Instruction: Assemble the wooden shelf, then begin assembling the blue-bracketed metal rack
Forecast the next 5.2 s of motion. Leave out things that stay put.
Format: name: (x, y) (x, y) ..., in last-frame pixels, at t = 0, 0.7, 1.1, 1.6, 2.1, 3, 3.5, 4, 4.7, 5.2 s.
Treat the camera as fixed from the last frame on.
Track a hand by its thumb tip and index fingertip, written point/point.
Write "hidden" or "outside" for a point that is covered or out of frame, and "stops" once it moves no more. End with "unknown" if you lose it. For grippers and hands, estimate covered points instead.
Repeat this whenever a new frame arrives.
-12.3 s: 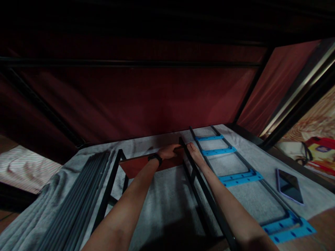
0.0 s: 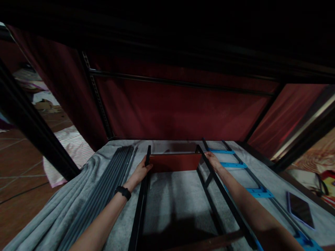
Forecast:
left hand: (154, 164)/(153, 155) (140, 164)/(139, 160) unknown

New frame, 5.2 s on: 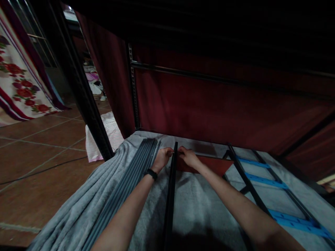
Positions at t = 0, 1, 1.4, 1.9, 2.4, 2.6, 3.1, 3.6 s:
left hand: (171, 154)/(175, 155) (172, 154)/(173, 155) (171, 154)/(174, 155) (171, 154)/(174, 155) (171, 154)/(174, 155) (171, 154)/(177, 152) (173, 154)/(179, 147) (166, 167)/(170, 168)

